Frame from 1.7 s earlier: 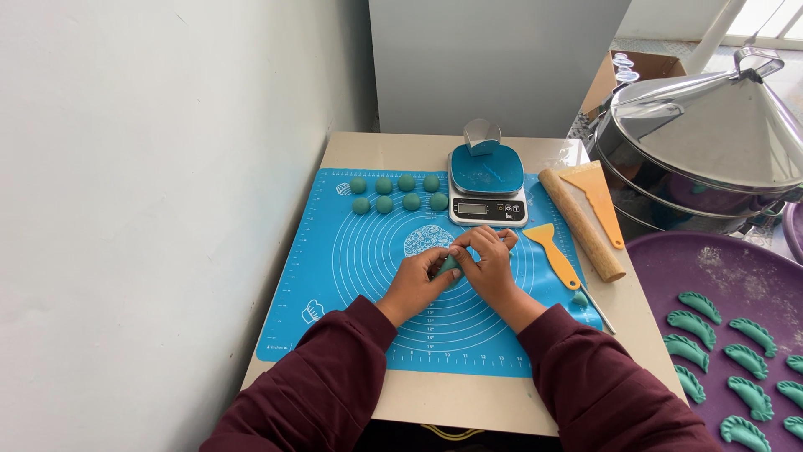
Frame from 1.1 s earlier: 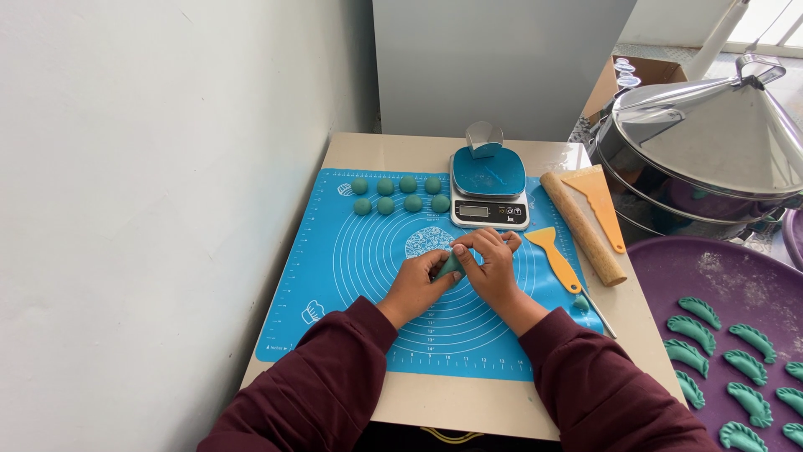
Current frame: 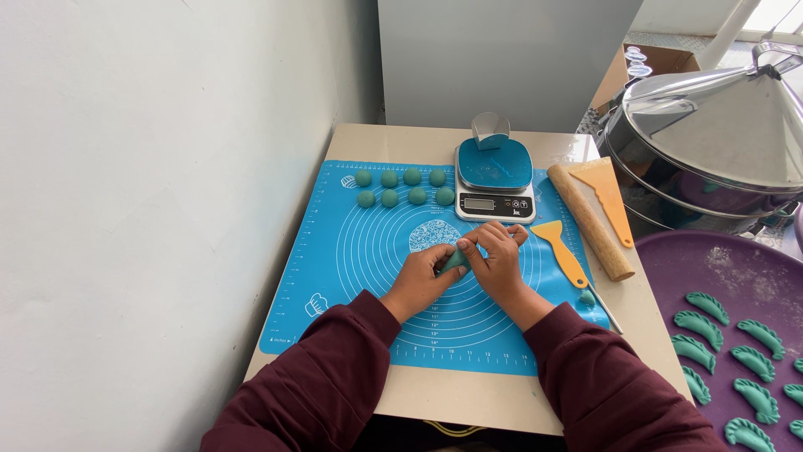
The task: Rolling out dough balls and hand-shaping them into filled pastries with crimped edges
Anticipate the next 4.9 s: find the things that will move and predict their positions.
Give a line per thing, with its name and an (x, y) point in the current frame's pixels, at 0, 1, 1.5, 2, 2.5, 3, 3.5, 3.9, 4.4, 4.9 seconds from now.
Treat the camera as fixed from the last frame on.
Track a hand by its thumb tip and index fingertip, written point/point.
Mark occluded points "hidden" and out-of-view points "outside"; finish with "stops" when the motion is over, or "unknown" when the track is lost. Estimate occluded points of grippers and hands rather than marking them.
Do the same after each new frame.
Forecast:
green dough pastry: (453, 260) (448, 252) (445, 243) (444, 241) (443, 238) (439, 236) (441, 235) (443, 234) (449, 237) (452, 237)
left hand: (465, 271)/(462, 262) (457, 259)/(458, 248) (446, 244)/(448, 238) (449, 249)/(447, 238) (451, 251)/(449, 240) (447, 246)/(444, 231) (443, 245)/(439, 225) (429, 235)/(438, 222) (432, 237)/(440, 224) (429, 232)/(437, 228)
right hand: (458, 239)/(462, 249) (457, 240)/(456, 241) (458, 237)/(461, 242) (457, 238)/(462, 244) (458, 237)/(463, 241) (457, 238)/(461, 239) (452, 243)/(451, 227) (447, 252)/(448, 235) stops

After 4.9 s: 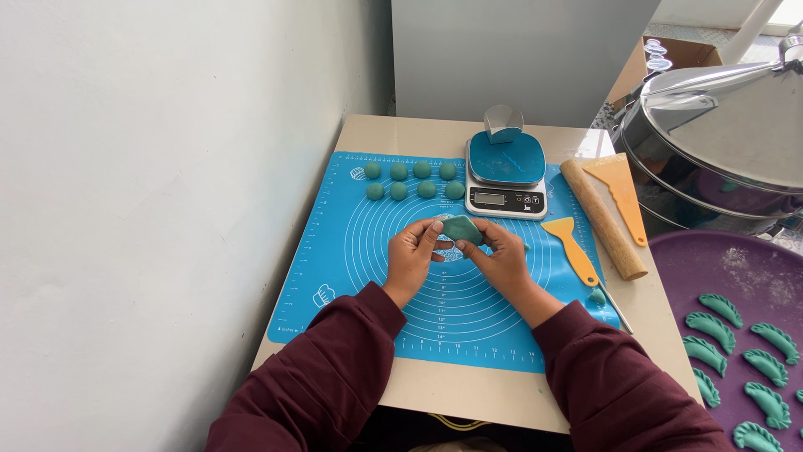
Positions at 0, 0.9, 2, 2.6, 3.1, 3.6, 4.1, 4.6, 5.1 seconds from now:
green dough pastry: (462, 231) (462, 225) (459, 240) (449, 273) (454, 278) (453, 274) stops
left hand: (439, 225)/(447, 222) (450, 236)/(455, 225) (432, 224)/(450, 227) (456, 262)/(460, 261) (463, 269)/(464, 269) (459, 265)/(460, 263) (458, 263)/(461, 264) (458, 264)/(460, 264) (462, 269)/(460, 271)
right hand: (456, 246)/(461, 225) (460, 239)/(467, 214) (464, 237)/(464, 234) (457, 245)/(455, 245) (457, 247)/(457, 251) (458, 245)/(454, 234) (459, 242)/(459, 241) stops

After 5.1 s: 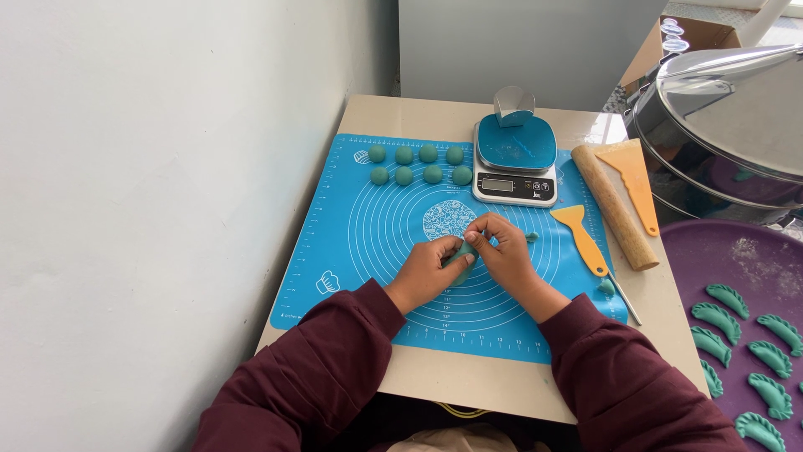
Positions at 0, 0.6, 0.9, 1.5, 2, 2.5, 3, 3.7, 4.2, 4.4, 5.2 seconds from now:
green dough pastry: (460, 257) (462, 250) (459, 246) (459, 241) (457, 237) (459, 237) (461, 237) (459, 235) (457, 237) (455, 233) (453, 231)
left hand: (472, 259)/(469, 261) (470, 256)/(468, 252) (470, 255)/(469, 251) (468, 252)/(470, 244) (465, 246)/(466, 240) (467, 250)/(465, 243) (466, 249)/(464, 241) (463, 244)/(463, 240) (452, 233)/(461, 233) (448, 229)/(459, 231) (434, 225)/(449, 218)
right hand: (465, 235)/(468, 236) (480, 227)/(464, 220) (466, 235)/(469, 238) (467, 233)/(471, 234) (468, 231)/(472, 230) (473, 228)/(471, 222) (483, 222)/(475, 222) (480, 221)/(476, 220) (473, 228)/(475, 230) (474, 226)/(470, 220) (466, 230)/(471, 232)

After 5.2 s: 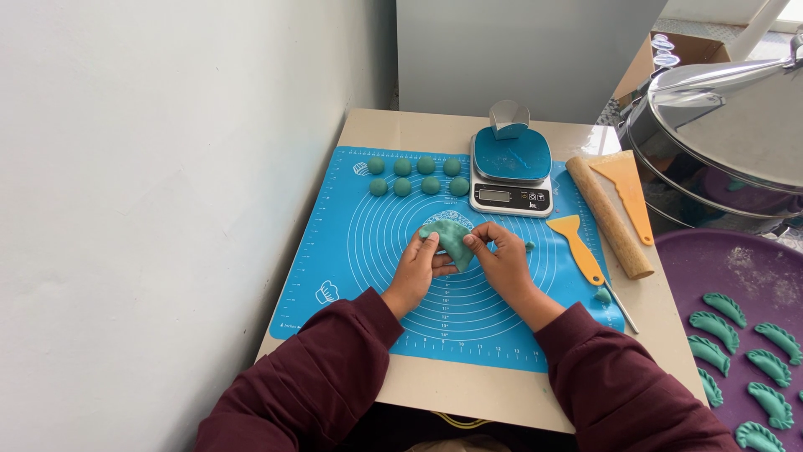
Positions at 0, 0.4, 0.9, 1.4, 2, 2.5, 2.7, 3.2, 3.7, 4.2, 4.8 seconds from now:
left hand: (432, 234)/(446, 228) (439, 235)/(452, 231) (454, 249)/(450, 222) (458, 250)/(461, 236) (458, 250)/(460, 236) (451, 243)/(454, 230) (454, 248)/(456, 233) (452, 245)/(452, 231) (451, 245)/(450, 228) (455, 248)/(455, 233) (460, 254)/(458, 229)

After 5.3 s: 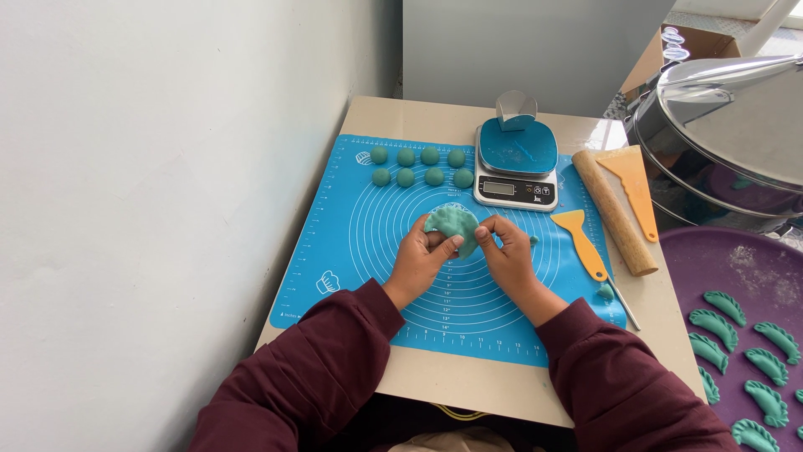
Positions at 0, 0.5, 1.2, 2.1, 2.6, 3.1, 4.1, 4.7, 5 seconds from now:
green dough pastry: (454, 226) (454, 229) (458, 238) (460, 238) (463, 244) (462, 246) (463, 255) (462, 257) (465, 250)
left hand: (458, 239)/(453, 221) (455, 234)/(457, 226) (463, 251)/(462, 231) (462, 252)/(460, 218) (465, 256)/(460, 227) (468, 257)/(468, 241) (473, 266)/(473, 250) (472, 267)/(473, 254) (471, 262)/(471, 245)

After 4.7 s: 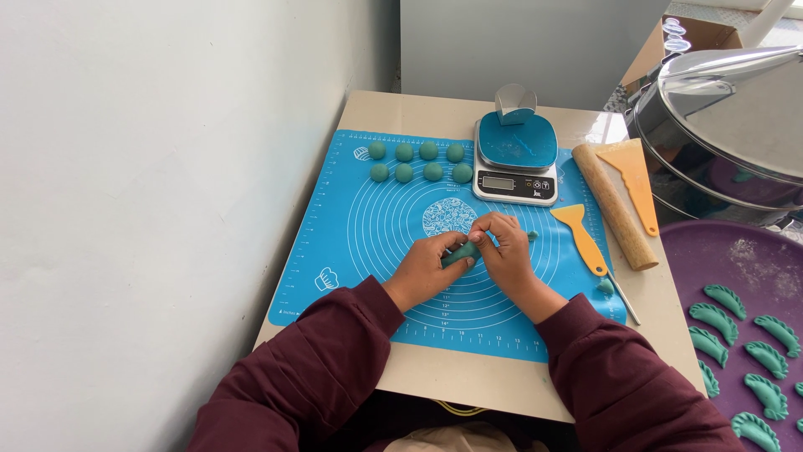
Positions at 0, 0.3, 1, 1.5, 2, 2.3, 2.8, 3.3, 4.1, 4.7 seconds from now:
green dough pastry: (462, 254) (465, 246) (460, 248) (465, 255) (467, 278) (467, 282) (468, 284) (467, 281) (467, 274) (467, 274)
left hand: (472, 264)/(473, 250) (470, 258)/(470, 241) (470, 256)/(468, 244) (467, 247)/(465, 248) (473, 259)/(479, 263) (472, 259)/(475, 268) (473, 260)/(478, 267) (473, 258)/(478, 266) (470, 254)/(473, 260) (471, 258)/(469, 267)
right hand: (470, 231)/(474, 236) (476, 230)/(470, 222) (471, 228)/(469, 224) (472, 227)/(463, 223) (478, 253)/(480, 255) (480, 254)/(475, 251) (480, 256)/(478, 257) stops

